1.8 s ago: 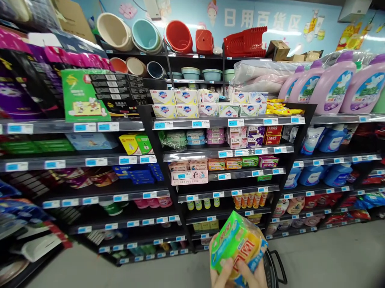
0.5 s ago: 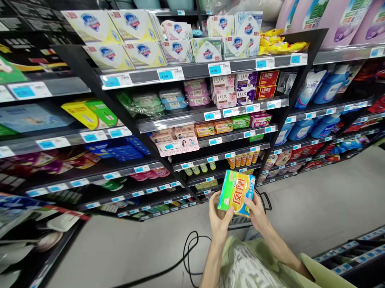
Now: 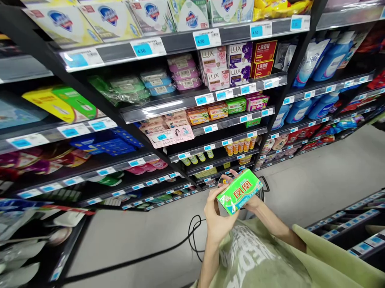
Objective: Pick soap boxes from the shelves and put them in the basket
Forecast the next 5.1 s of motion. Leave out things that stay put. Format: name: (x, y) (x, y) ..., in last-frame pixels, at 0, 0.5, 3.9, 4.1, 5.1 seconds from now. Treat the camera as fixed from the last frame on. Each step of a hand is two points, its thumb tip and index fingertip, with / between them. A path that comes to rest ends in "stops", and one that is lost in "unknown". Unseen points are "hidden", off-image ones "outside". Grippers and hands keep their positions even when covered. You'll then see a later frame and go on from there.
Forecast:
green and yellow soap pack: (239, 192) (239, 191) (236, 195) (237, 196) (209, 207)
left hand: (237, 203)/(224, 188) (238, 202)/(223, 186) (239, 207)/(228, 193) (241, 208)/(228, 193) (214, 200)/(218, 190)
right hand: (240, 200)/(230, 171) (242, 204)/(231, 169) (235, 179)/(227, 176) (237, 179)/(230, 176) (215, 226)/(216, 201)

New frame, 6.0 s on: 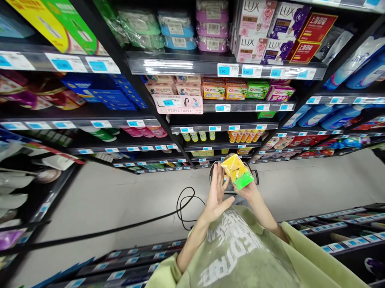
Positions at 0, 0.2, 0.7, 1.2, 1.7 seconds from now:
green and yellow soap pack: (237, 171) (231, 171) (229, 167) (234, 168) (249, 162)
left hand: (234, 196)/(215, 163) (236, 196)/(213, 162) (224, 179)/(213, 161) (227, 178)/(218, 162) (252, 175)/(235, 151)
right hand: (239, 163)/(235, 164) (239, 163)/(233, 162) (244, 167)/(239, 165) (248, 169)/(243, 164) (251, 175)/(257, 160)

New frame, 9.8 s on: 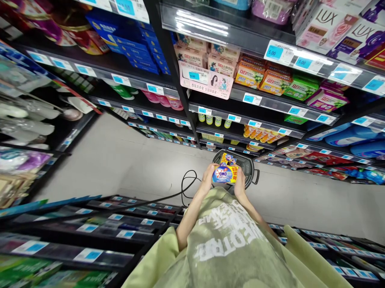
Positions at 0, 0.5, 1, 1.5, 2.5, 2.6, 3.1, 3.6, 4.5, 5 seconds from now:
yellow and blue OMO soap pack: (224, 174) (225, 174) (225, 175) (225, 176) (226, 178) (225, 178) (224, 181) (231, 181) (224, 174) (226, 174)
left hand: (213, 164)/(219, 167) (213, 165)/(219, 167) (214, 166)/(219, 168) (215, 166)/(220, 169) (226, 182)/(221, 167) (225, 184)/(219, 166) (220, 189)/(222, 170) (225, 196)/(226, 169) (228, 180)/(223, 171) (230, 183)/(224, 173)
right hand: (239, 168)/(231, 166) (239, 168)/(231, 167) (240, 169)/(231, 167) (240, 170)/(232, 169) (237, 172)/(233, 168) (229, 179)/(232, 165) (223, 192)/(227, 173) (232, 194)/(235, 166) (230, 172)/(232, 165) (234, 171)/(234, 165)

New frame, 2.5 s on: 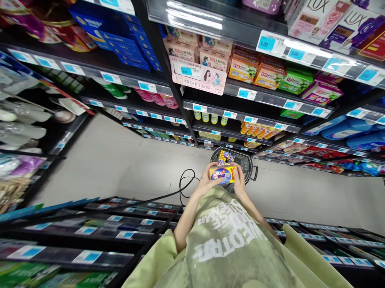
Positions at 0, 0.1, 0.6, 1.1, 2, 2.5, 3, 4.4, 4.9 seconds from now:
left hand: (223, 178)/(217, 164) (222, 180)/(216, 163) (217, 185)/(219, 166) (222, 192)/(223, 166) (225, 177)/(220, 168) (227, 179)/(221, 169) (225, 176)/(220, 169) (225, 175)/(219, 166) (217, 165)/(218, 167)
right hand: (234, 168)/(230, 165) (226, 175)/(229, 161) (220, 188)/(223, 169) (229, 190)/(232, 162) (227, 168)/(229, 161) (231, 167)/(231, 162) (232, 168)/(230, 165) (230, 173)/(229, 163) (229, 167)/(229, 165)

